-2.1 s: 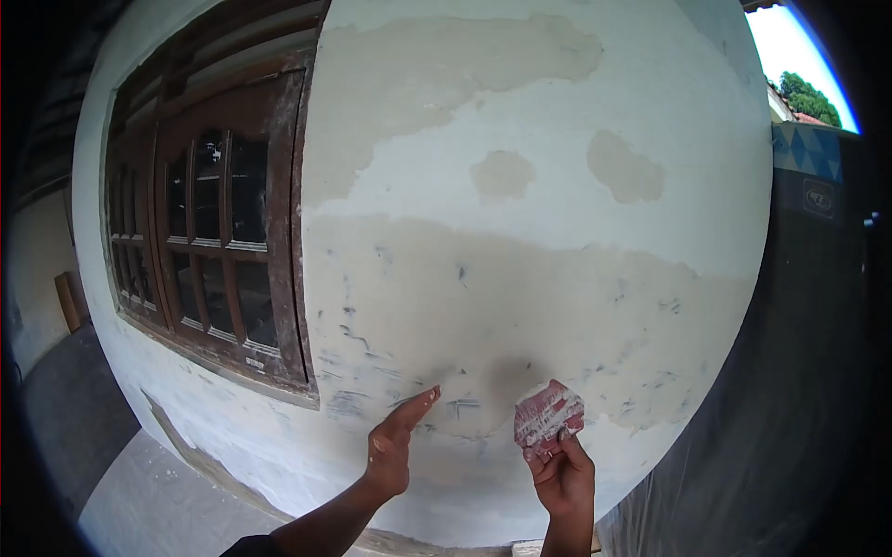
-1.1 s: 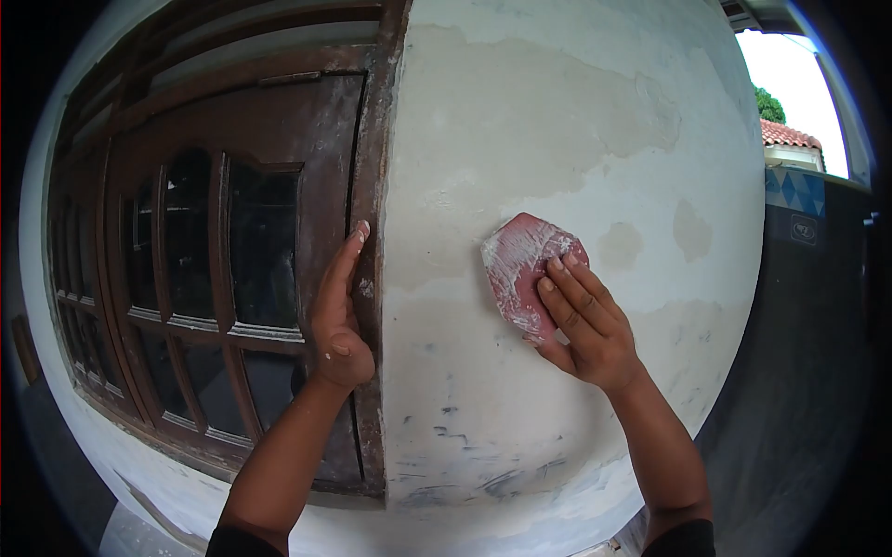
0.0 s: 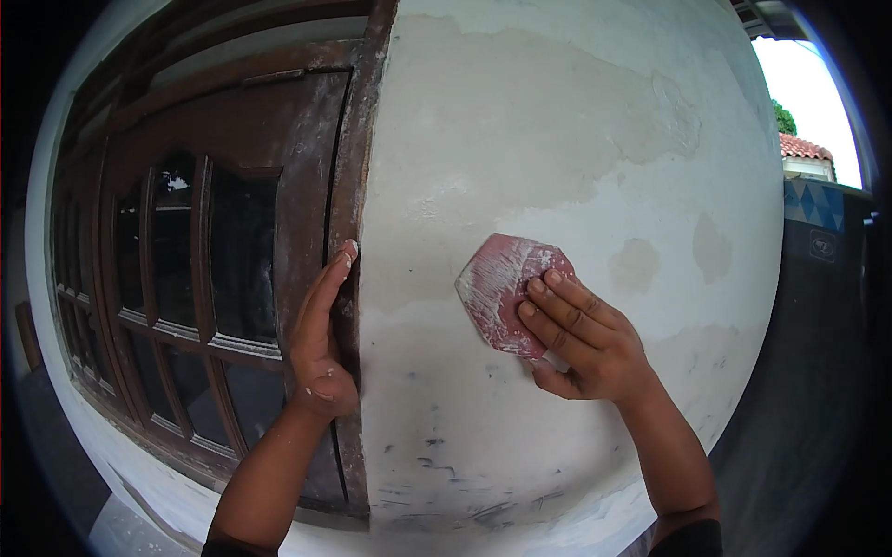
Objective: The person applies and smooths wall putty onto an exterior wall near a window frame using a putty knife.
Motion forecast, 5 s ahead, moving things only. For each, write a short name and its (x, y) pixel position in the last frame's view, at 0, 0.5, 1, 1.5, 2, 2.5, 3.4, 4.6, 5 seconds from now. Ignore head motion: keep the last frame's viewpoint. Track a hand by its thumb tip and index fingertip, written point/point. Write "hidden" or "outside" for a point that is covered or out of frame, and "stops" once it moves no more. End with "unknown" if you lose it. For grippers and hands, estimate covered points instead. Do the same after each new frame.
red hexagonal plastic putty scraper: (516, 294) (537, 300) (533, 293) (520, 282) (496, 282) (519, 294) (535, 291) (518, 272) (515, 280)
right hand: (535, 351)/(522, 307) (551, 356)/(540, 313) (548, 352)/(534, 307) (549, 342)/(530, 296) (536, 341)/(509, 300) (552, 346)/(526, 306) (554, 347)/(539, 302) (545, 339)/(528, 291) (543, 348)/(527, 299)

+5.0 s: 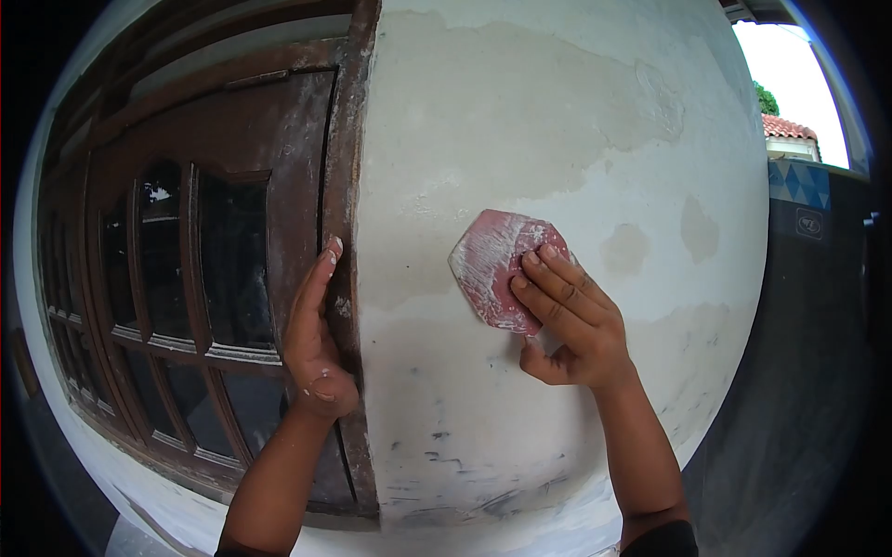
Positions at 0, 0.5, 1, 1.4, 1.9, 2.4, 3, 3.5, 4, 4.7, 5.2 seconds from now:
red hexagonal plastic putty scraper: (510, 270) (497, 277) (497, 294) (493, 293) (524, 306) (512, 284) (485, 241) (515, 244) (535, 262) (493, 246) (507, 256)
right hand: (542, 335)/(524, 288) (521, 337)/(502, 292) (522, 352)/(498, 310) (518, 351)/(490, 311) (534, 365)/(509, 328) (521, 348)/(500, 307) (512, 317)/(484, 271) (529, 313)/(508, 266) (539, 326)/(523, 279) (521, 321)/(493, 274) (525, 325)/(499, 281)

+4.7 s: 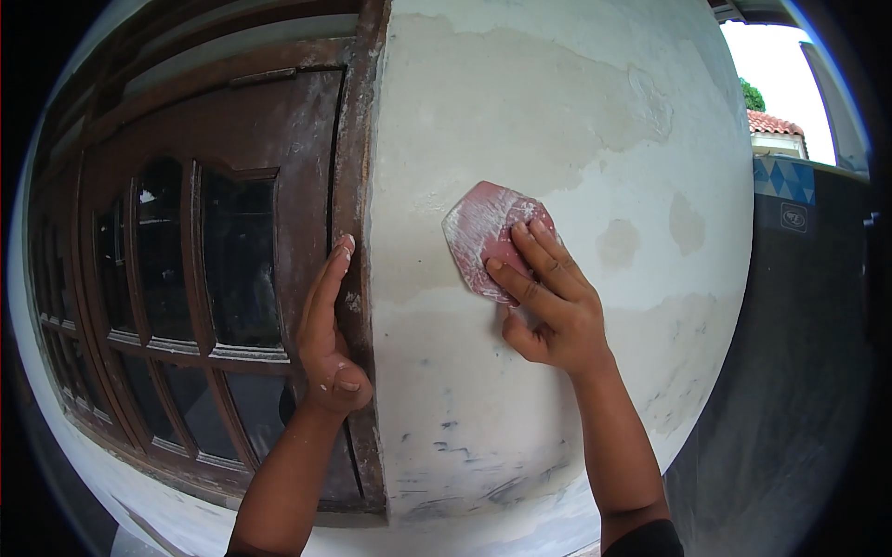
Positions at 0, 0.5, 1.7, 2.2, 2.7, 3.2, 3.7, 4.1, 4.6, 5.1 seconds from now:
red hexagonal plastic putty scraper: (499, 241) (511, 250) (578, 449) (623, 508) outside outside outside outside outside outside
left hand: (352, 389)/(342, 249) (348, 388)/(340, 249) (354, 539)/(367, 424) outside/(550, 528) outside outside outside outside stops
right hand: (526, 311)/(501, 267) (529, 315)/(506, 273) (598, 492)/(594, 455) (637, 524)/(633, 511) outside outside outside outside outside outside

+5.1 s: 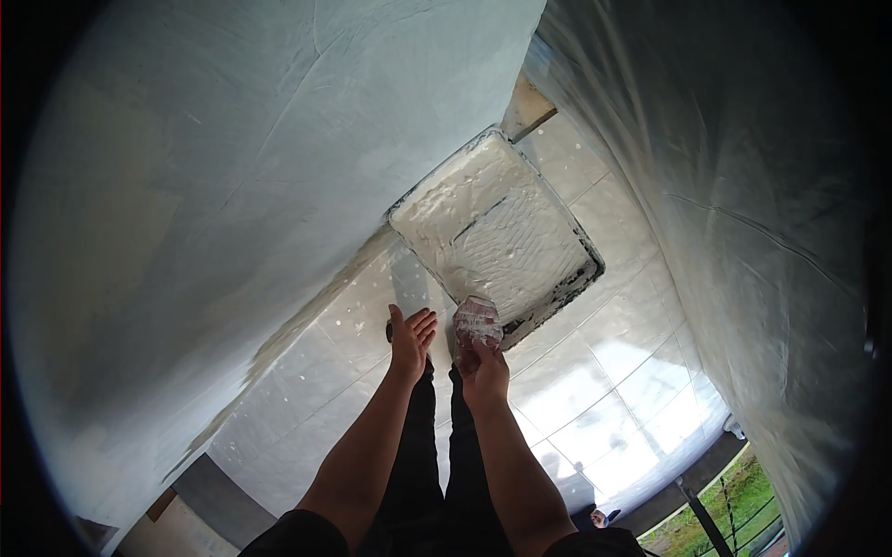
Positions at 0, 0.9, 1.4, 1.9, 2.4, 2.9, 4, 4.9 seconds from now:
red hexagonal plastic putty scraper: (477, 323) (485, 303) (485, 298) (482, 304) (472, 252) (484, 285) (506, 274) (506, 266)
left hand: (388, 305)/(428, 310) (402, 306)/(446, 312) unknown
right hand: (477, 343)/(481, 335) (501, 299)/(502, 294) (508, 293)/(507, 289) (504, 295)/(503, 289) (490, 248)/(490, 243) (494, 285)/(496, 280) (519, 271)/(520, 269) (518, 260)/(521, 259)

